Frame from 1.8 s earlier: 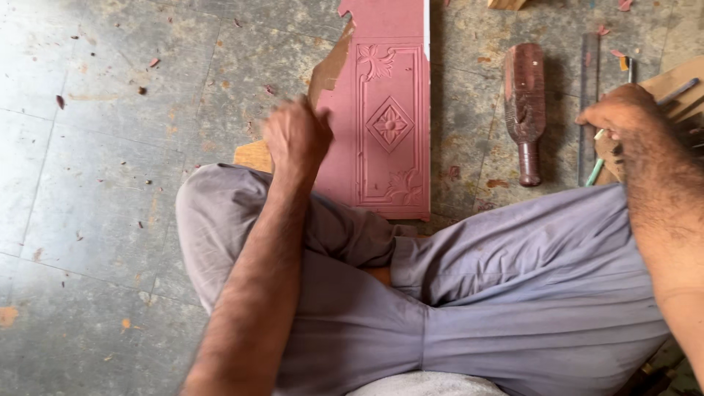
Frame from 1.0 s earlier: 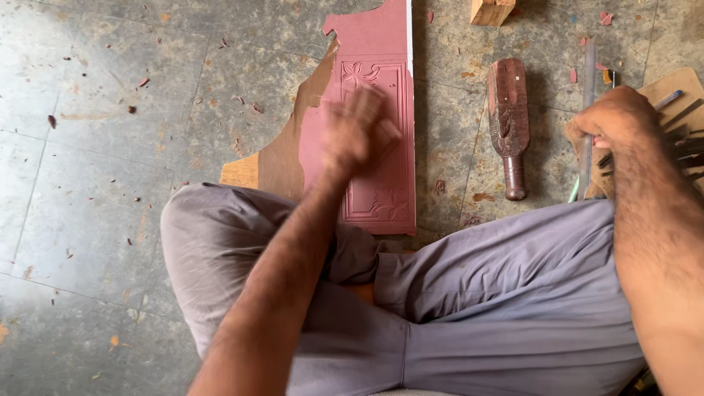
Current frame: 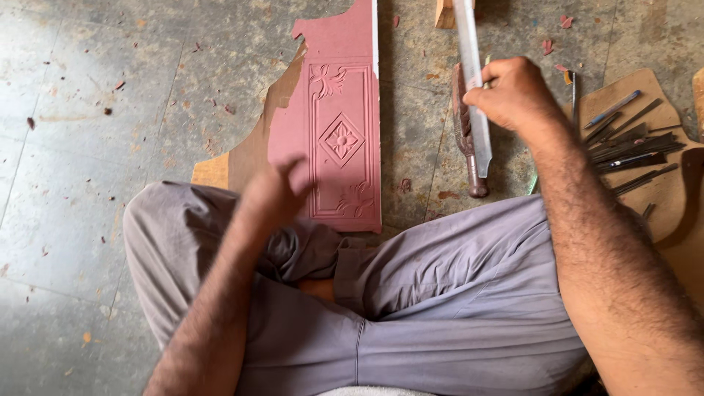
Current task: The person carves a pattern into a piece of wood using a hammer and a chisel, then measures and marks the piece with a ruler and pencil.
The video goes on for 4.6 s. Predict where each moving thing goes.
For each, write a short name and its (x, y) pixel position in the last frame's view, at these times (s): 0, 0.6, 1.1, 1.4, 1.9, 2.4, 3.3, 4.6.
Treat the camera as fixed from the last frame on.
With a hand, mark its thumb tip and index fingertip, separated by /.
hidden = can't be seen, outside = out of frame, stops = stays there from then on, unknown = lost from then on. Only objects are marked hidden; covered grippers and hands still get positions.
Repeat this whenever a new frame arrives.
clear plastic ruler: (473, 79) (327, 148) (318, 163) stops
cream-colored pencil: (486, 73) (354, 152) (399, 84) (391, 84) (382, 79) (355, 113) (339, 107) (341, 107)
left hand: (313, 187)/(299, 160) (366, 239)/(356, 230) (340, 140)/(343, 139) (298, 142)/(303, 99) (309, 164)/(271, 131) (354, 209)/(349, 192) (388, 239)/(381, 223) (392, 242)/(385, 230)
right hand: (467, 101)/(476, 90) (338, 168)/(345, 154) (374, 102)/(389, 86) (365, 110)/(381, 83) (378, 71)/(371, 79) (342, 118)/(339, 118) (325, 126)/(327, 118) (331, 126)/(330, 119)

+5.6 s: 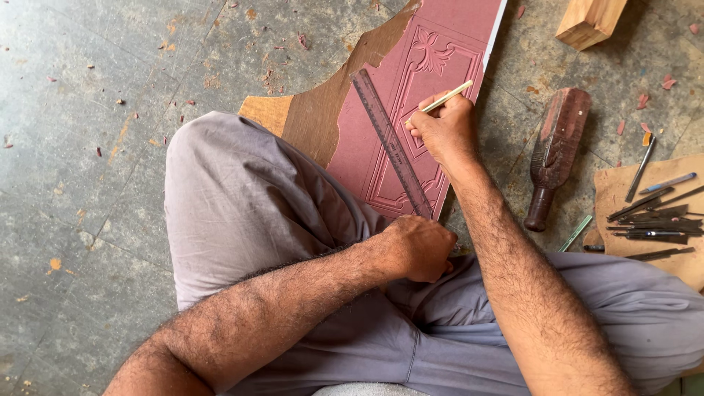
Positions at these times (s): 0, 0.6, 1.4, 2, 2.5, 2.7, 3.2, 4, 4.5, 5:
cream-colored pencil: (439, 102) (441, 111) (440, 104) (447, 120) (452, 121) (447, 127) (450, 127) (443, 124) (440, 115) (438, 106)
right hand: (419, 118)/(422, 109) (419, 123)/(423, 118) (420, 121)/(424, 114) (425, 132)/(430, 126) (426, 136)/(432, 129) (422, 144)/(427, 136) (425, 142)/(431, 134) (422, 139)/(426, 135) (418, 136)/(423, 132) (417, 128)/(422, 121)

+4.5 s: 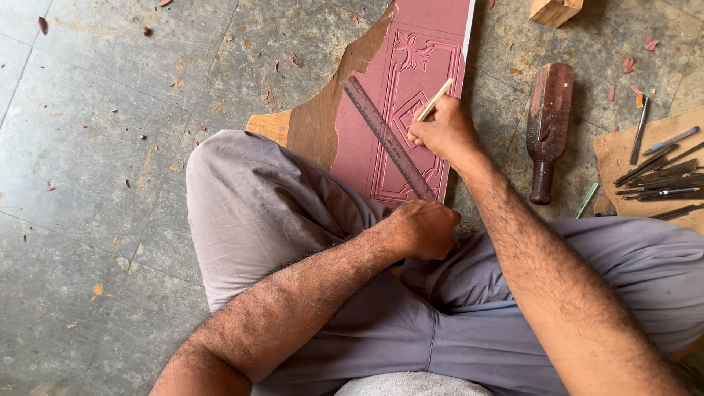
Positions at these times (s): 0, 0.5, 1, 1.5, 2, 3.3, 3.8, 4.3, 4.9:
cream-colored pencil: (432, 103) (429, 95) (427, 89) (432, 102) (441, 114) (434, 112) (430, 114) (439, 110) (434, 126)
left hand: (457, 250)/(445, 231) (458, 250)/(444, 234) (458, 251)/(444, 232) (457, 251)/(444, 233) (457, 250)/(444, 233) (458, 252)/(445, 233) (459, 253)/(446, 235) (458, 252)/(446, 234) (458, 264)/(440, 248)
right hand: (414, 126)/(418, 122) (412, 119)/(416, 112) (408, 115)/(413, 109) (414, 125)/(419, 120) (419, 135)/(422, 126) (415, 132)/(417, 125) (414, 133)/(416, 126) (419, 130)/(421, 123) (419, 119)/(416, 115)

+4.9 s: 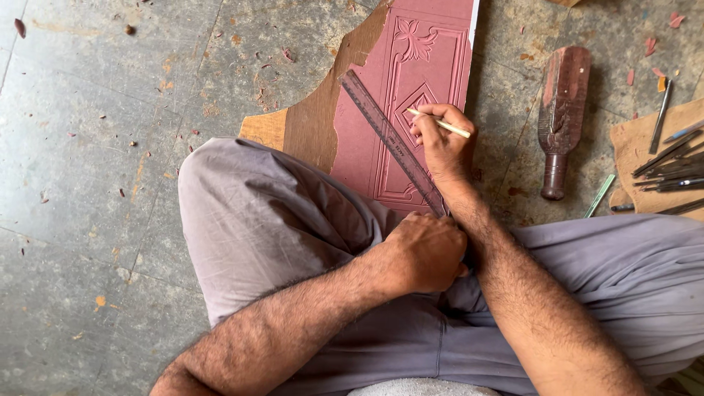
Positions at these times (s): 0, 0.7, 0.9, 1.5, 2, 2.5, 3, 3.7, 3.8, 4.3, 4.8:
clear plastic ruler: (394, 143) (394, 143) (394, 143) (394, 143) (394, 143) (394, 143) (394, 143) (394, 143) (397, 147) (401, 109) (424, 93)
cream-colored pencil: (439, 123) (434, 123) (432, 123) (433, 123) (453, 111) (452, 111) (451, 110) (476, 106) (482, 111) (433, 169) (416, 157)
left hand: (464, 275)/(445, 255) (468, 280)/(451, 254) (466, 280)/(452, 253) (467, 279)/(452, 255) (468, 284)/(453, 254) (466, 284)/(452, 254) (464, 284)/(450, 253) (417, 197)/(407, 180) (412, 178)/(393, 148) (408, 161)/(395, 89) (390, 132)/(441, 77)
right hand: (422, 116)/(418, 112) (414, 115)/(412, 113) (414, 116)/(412, 113) (417, 115)/(414, 113) (436, 102)/(432, 99) (434, 102)/(431, 97) (434, 102)/(431, 98) (460, 93)/(457, 90) (466, 95)/(462, 95) (416, 169)/(422, 151) (401, 175)/(410, 139)

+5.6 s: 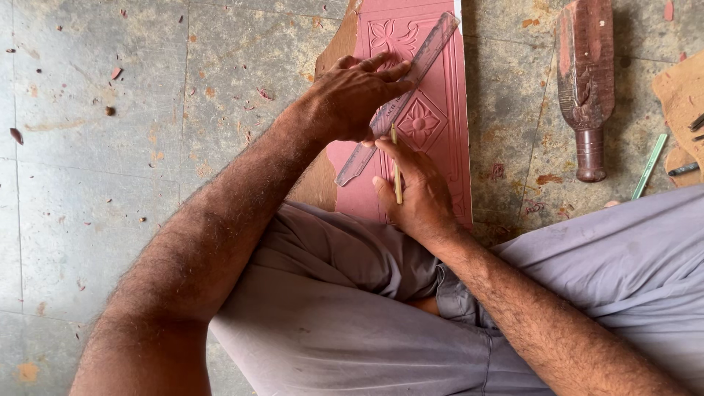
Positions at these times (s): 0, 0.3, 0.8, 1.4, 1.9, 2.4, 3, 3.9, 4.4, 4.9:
clear plastic ruler: (397, 99) (396, 99) (395, 99) (394, 101) (392, 101) (391, 101) (390, 105) (389, 107) stops
cream-colored pencil: (396, 164) (396, 165) (448, 130) (436, 114) (433, 114) (433, 113) (433, 115) (408, 142) (428, 113) (431, 113)
left hand: (366, 150)/(415, 81) (366, 152)/(415, 81) (365, 152)/(412, 82) (363, 154)/(410, 84) (360, 155)/(409, 84) (361, 155)/(408, 85) (359, 157)/(406, 89) (360, 159)/(403, 93) stops
right hand: (376, 183)/(380, 142) (377, 183)/(381, 143) (428, 119)/(425, 107) (418, 109)/(417, 98) (416, 109)/(415, 97) (417, 109)/(415, 97) (415, 111)/(415, 100) (395, 142)/(387, 134) (411, 109)/(406, 103) (412, 107)/(408, 100)

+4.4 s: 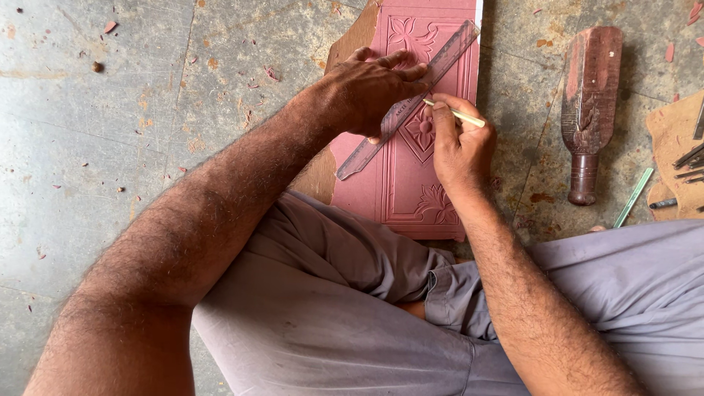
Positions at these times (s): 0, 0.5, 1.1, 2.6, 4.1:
clear plastic ruler: (407, 100) (408, 102) (407, 102) (407, 100) (414, 88)
cream-colored pencil: (454, 112) (457, 112) (433, 134) (444, 119) (477, 91)
left hand: (372, 150)/(428, 87) (372, 152)/(428, 89) (374, 150)/(425, 89) (377, 148)/(428, 86) (400, 80)/(436, 48)
right hand: (439, 105)/(433, 98) (441, 103)/(435, 95) (421, 127)/(413, 122) (428, 114)/(421, 115) (474, 73)/(467, 72)

